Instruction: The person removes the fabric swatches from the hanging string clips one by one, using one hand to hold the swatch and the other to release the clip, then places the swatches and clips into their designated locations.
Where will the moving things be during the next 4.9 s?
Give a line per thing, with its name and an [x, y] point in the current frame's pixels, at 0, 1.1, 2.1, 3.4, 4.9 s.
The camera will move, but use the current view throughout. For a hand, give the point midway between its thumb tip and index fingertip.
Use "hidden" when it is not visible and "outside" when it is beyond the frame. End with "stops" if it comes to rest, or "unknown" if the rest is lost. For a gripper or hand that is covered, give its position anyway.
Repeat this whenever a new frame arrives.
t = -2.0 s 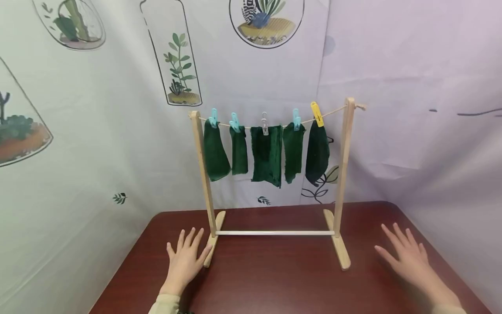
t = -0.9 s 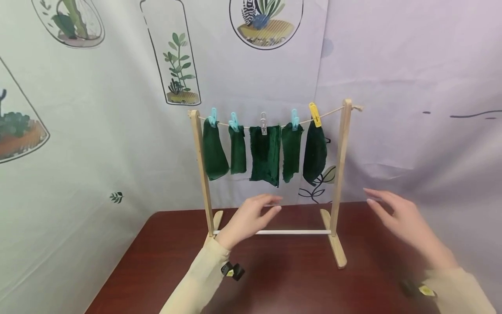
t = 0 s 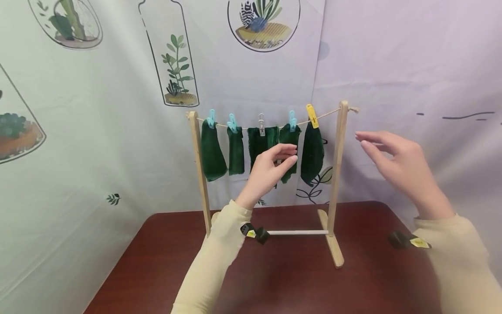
yellow clothespin: [312, 116] [312, 116] [312, 119] [318, 106] [377, 159]
dark green fabric swatch: [312, 154] [312, 154] [309, 159] [306, 163] [236, 201]
left hand: [294, 152] [306, 141] [303, 144] [301, 143] [238, 177]
right hand: [359, 139] [310, 106] [304, 104] [316, 93] [377, 142]

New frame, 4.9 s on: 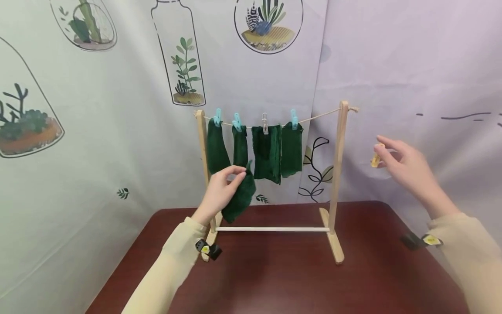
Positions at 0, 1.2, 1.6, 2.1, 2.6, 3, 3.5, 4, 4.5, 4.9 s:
yellow clothespin: [376, 158] [381, 203] [377, 220] [370, 233] [367, 240] [364, 243] [361, 246] [358, 246] stops
dark green fabric swatch: [240, 195] [171, 217] [173, 228] [181, 241] [187, 244] [189, 247] [190, 248] [191, 246] stops
left hand: [242, 173] [168, 196] [171, 211] [179, 224] [182, 232] [188, 236] [192, 240] [190, 239] [196, 235] [196, 235]
right hand: [377, 141] [377, 198] [374, 217] [368, 232] [365, 239] [361, 243] [358, 246] [354, 246] stops

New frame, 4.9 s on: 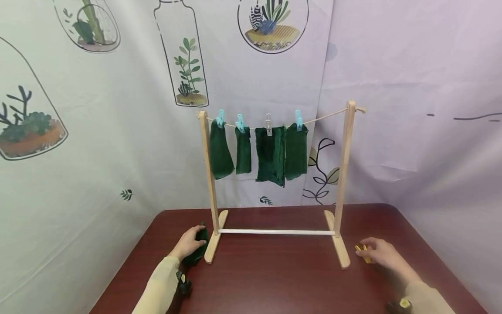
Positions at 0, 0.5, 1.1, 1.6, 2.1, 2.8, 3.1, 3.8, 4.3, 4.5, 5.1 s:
left hand: [199, 237] [200, 237] [195, 229] [195, 214] [197, 200] [234, 185] [251, 178] [277, 167] [283, 159] [285, 158] [287, 150]
right hand: [359, 251] [362, 251] [375, 243] [371, 227] [364, 216] [348, 175] [336, 161] [328, 120] [313, 115] [309, 113] [297, 114]

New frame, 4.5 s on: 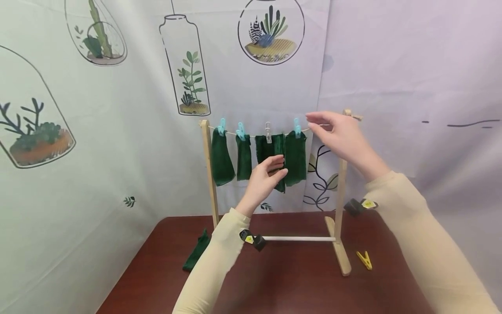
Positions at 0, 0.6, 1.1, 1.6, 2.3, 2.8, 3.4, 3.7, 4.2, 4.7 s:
light blue clothespin: [297, 128] [297, 128] [297, 128] [297, 129] [298, 123] [303, 116] [317, 124] [332, 121] [353, 125] [367, 137]
dark green fabric swatch: [295, 159] [295, 159] [294, 160] [293, 161] [290, 169] [293, 180] [285, 187] [272, 185] [233, 174] [198, 181]
left hand: [284, 163] [286, 156] [288, 150] [288, 149] [287, 150] [296, 158] [290, 165] [275, 162] [233, 150] [194, 158]
right hand: [306, 120] [295, 121] [292, 121] [294, 120] [297, 113] [301, 106] [316, 113] [330, 109] [354, 112] [368, 125]

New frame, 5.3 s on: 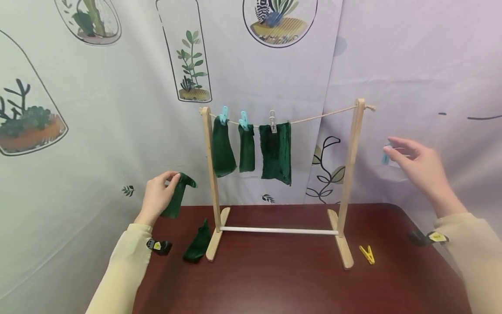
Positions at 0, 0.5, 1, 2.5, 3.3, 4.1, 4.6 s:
light blue clothespin: [387, 155] [392, 180] [391, 205] [390, 242] hidden [389, 262] [390, 262]
dark green fabric swatch: [177, 195] [174, 212] [174, 227] [175, 239] [179, 241] [176, 247] [176, 247]
left hand: [174, 176] [173, 196] [172, 211] [166, 231] [172, 232] [175, 236] [174, 236]
right hand: [389, 144] [392, 170] [390, 194] [386, 233] unknown

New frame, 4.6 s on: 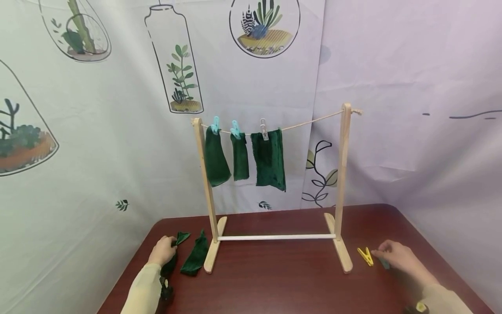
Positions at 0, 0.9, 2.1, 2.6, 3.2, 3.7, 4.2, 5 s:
left hand: [170, 247] [171, 231] [211, 223] [224, 219] [249, 197] [254, 173] [255, 160] [257, 148]
right hand: [377, 255] [387, 241] [360, 221] [350, 210] [333, 191] [314, 163] [294, 135] [260, 125]

